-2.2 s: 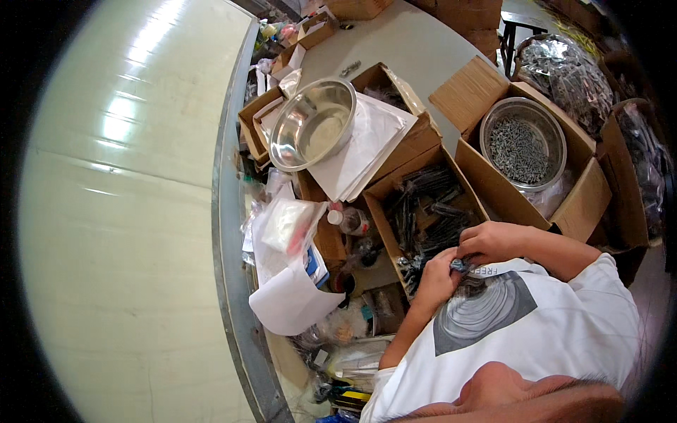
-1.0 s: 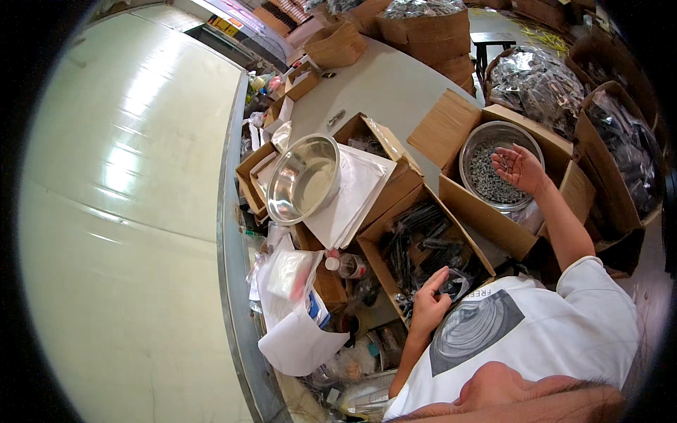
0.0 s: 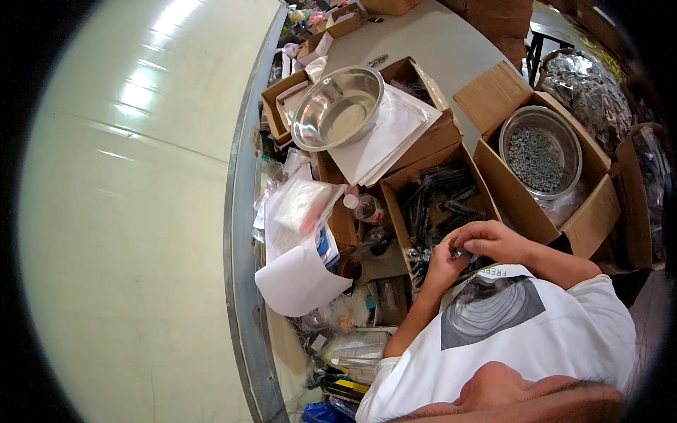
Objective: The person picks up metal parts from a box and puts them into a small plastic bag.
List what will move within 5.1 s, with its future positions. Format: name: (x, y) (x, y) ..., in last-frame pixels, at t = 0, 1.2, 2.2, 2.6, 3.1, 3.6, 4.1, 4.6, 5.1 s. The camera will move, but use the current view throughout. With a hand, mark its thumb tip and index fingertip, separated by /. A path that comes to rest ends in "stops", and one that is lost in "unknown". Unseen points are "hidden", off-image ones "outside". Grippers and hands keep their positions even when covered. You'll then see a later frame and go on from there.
small clear plastic bag: (460, 256) (466, 249) (464, 241) (461, 240) (469, 242) (661, 174) hidden hidden hidden
small clear plastic bag: hidden hidden hidden hidden hidden hidden (557, 209) (549, 198) (481, 200)
left hand: (464, 260)/(470, 233) (457, 260)/(460, 232) (450, 249)/(449, 241) (449, 232)/(444, 219) (448, 231)/(443, 226) (524, 231)/(525, 222) (530, 228)/(530, 216) (540, 251)/(523, 199) (481, 225)/(477, 225)
right hand: (468, 246)/(458, 247) (541, 165)/(541, 162) (481, 237)/(481, 229) (465, 236)/(464, 226) (489, 232)/(494, 225) (662, 182)/(664, 187) (572, 202)/(571, 197) (550, 169)/(553, 171) (483, 175)/(484, 172)

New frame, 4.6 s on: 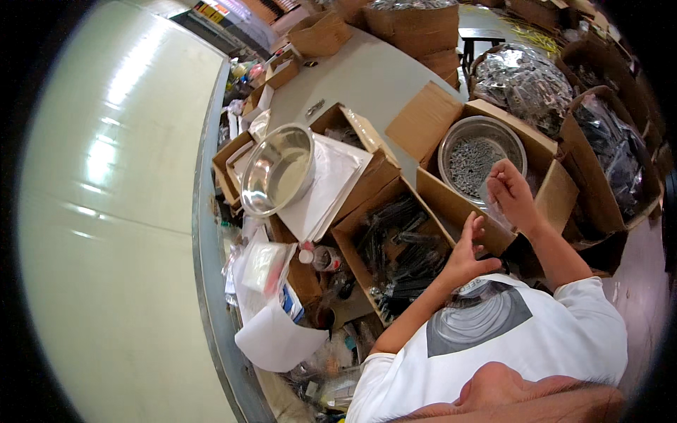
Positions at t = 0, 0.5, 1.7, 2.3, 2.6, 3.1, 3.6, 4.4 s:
small clear plastic bag: (495, 207) (429, 226) (402, 289) (391, 289) (389, 290) (391, 287) (400, 274) (393, 280)
bunch of long black metal parts: hidden hidden hidden hidden hidden (390, 241) (376, 252) (388, 273)
left hand: (498, 259)/(471, 213) (433, 250)/(430, 251) (382, 281)/(377, 286) (372, 300)/(378, 292) (368, 303)/(374, 295) (374, 298)/(379, 286) (391, 281)/(389, 270) (393, 279)/(384, 261)
right hand: (490, 179)/(493, 180) (426, 202)/(427, 199) (419, 293)/(414, 289) (402, 246)/(403, 230) (406, 244)/(402, 230) (404, 241)/(400, 239) (363, 220)/(361, 226) (385, 281)/(378, 272)

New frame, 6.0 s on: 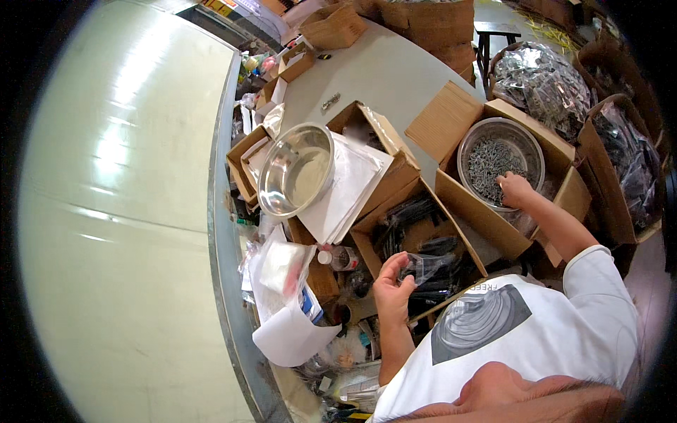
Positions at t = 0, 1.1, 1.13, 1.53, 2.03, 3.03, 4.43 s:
small clear plastic bag: (426, 268) (494, 225) (493, 226) (483, 222) (469, 207) (503, 169) (521, 184)
bunch of long black metal parts: (427, 275) (490, 225) (490, 226) (480, 223) (471, 213) (491, 176) (503, 190)
left hand: (412, 278)/(406, 255) (492, 228)/(491, 210) (492, 228)/(489, 210) (480, 227)/(473, 206) (459, 197)/(458, 189) (500, 212)/(494, 196) (503, 221)/(493, 210)
right hand: (504, 198)/(502, 186) (504, 169)/(486, 184) (500, 174)/(483, 188) (493, 175)/(483, 181) (471, 193)/(471, 187) (512, 132)/(511, 136) (540, 170)/(540, 162)

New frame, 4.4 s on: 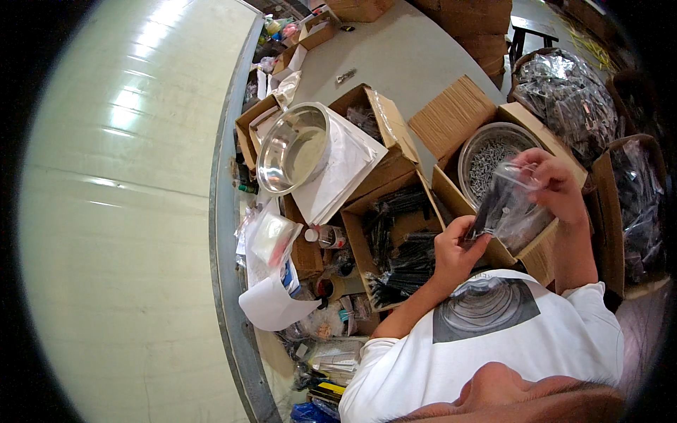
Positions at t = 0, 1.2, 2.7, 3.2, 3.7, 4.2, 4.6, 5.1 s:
small clear plastic bag: (510, 205) (481, 212) (470, 225) (476, 237) (512, 217) hidden hidden hidden
bunch of long black metal parts: (490, 207) hidden hidden hidden (508, 217) hidden hidden hidden
left hand: (486, 237)/(478, 222) (474, 224)/(475, 218) (462, 229)/(461, 226) (470, 233)/(463, 229) (482, 213)/(470, 214) (534, 226)/(538, 218) (535, 229)/(531, 224) (514, 218)/(497, 217)
right hand: (532, 198)/(534, 190) (490, 226)/(491, 219) (480, 236)/(480, 226) (480, 240)/(482, 229) (548, 218)/(551, 213) (607, 205)/(613, 203) (576, 225)/(582, 215) (531, 229)/(531, 194)

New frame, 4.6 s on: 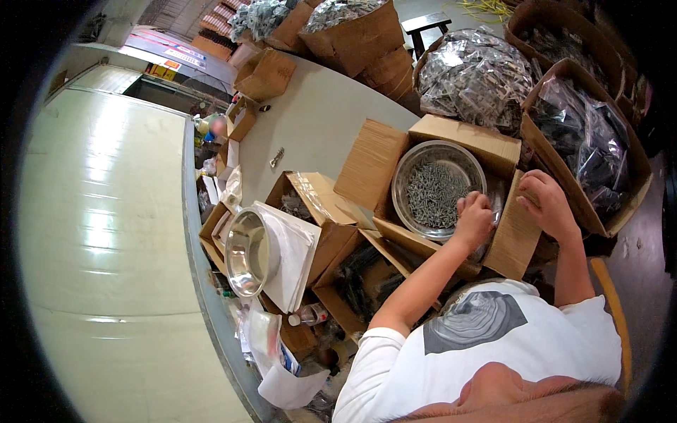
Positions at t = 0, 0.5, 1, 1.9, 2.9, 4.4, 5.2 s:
small clear plastic bag: (491, 215) (471, 223) (429, 235) (414, 301) (382, 339) (375, 336) (378, 333)
bunch of long black metal parts: hidden hidden hidden hidden (380, 303) (375, 333) (378, 336)
left hand: (493, 223)/(486, 221) (462, 229)/(445, 237) (424, 255)/(407, 246) (412, 297)/(409, 297) (370, 343)/(371, 344) (379, 336)/(372, 319) (378, 341)/(373, 323)
right hand: (524, 202)/(525, 190) (482, 231)/(467, 200) (448, 233)/(443, 218) (410, 290)/(404, 291) (391, 308)/(382, 302) (373, 337)/(361, 327) (375, 268)/(373, 264)

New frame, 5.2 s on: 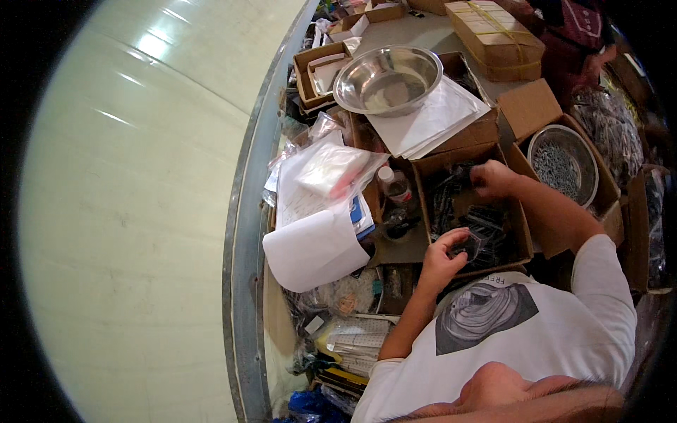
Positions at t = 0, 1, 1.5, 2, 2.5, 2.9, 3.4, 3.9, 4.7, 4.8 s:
small clear plastic bag: (465, 246) (516, 224) (543, 222) (549, 217) (544, 215) (543, 217) (547, 211) (561, 221) (558, 243) (558, 242)
bunch of long black metal parts: (463, 250) (513, 227) (537, 224) (539, 220) (541, 217) (538, 220) (544, 210) (549, 225) (556, 248) (556, 247)
handful of small silver screws: hidden hidden (571, 172) (569, 194) hidden hidden hidden hidden hidden hidden
left hand: (463, 255)/(466, 233) (511, 233)/(516, 210) (532, 231)/(539, 208) (546, 222)/(551, 207) (542, 222)/(544, 203) (540, 224)/(541, 205) (548, 219)/(547, 203) (556, 220)/(554, 199) (555, 226)/(553, 226) (552, 220)/(552, 221)
right hand: (480, 188)/(479, 183) (551, 192)/(549, 183) (583, 165)/(568, 161) (579, 185)/(562, 180) (561, 189)/(559, 185) (561, 190)/(560, 189) (562, 222)/(562, 212) (564, 220)/(565, 211) (561, 223)/(561, 219) (561, 224)/(561, 219)

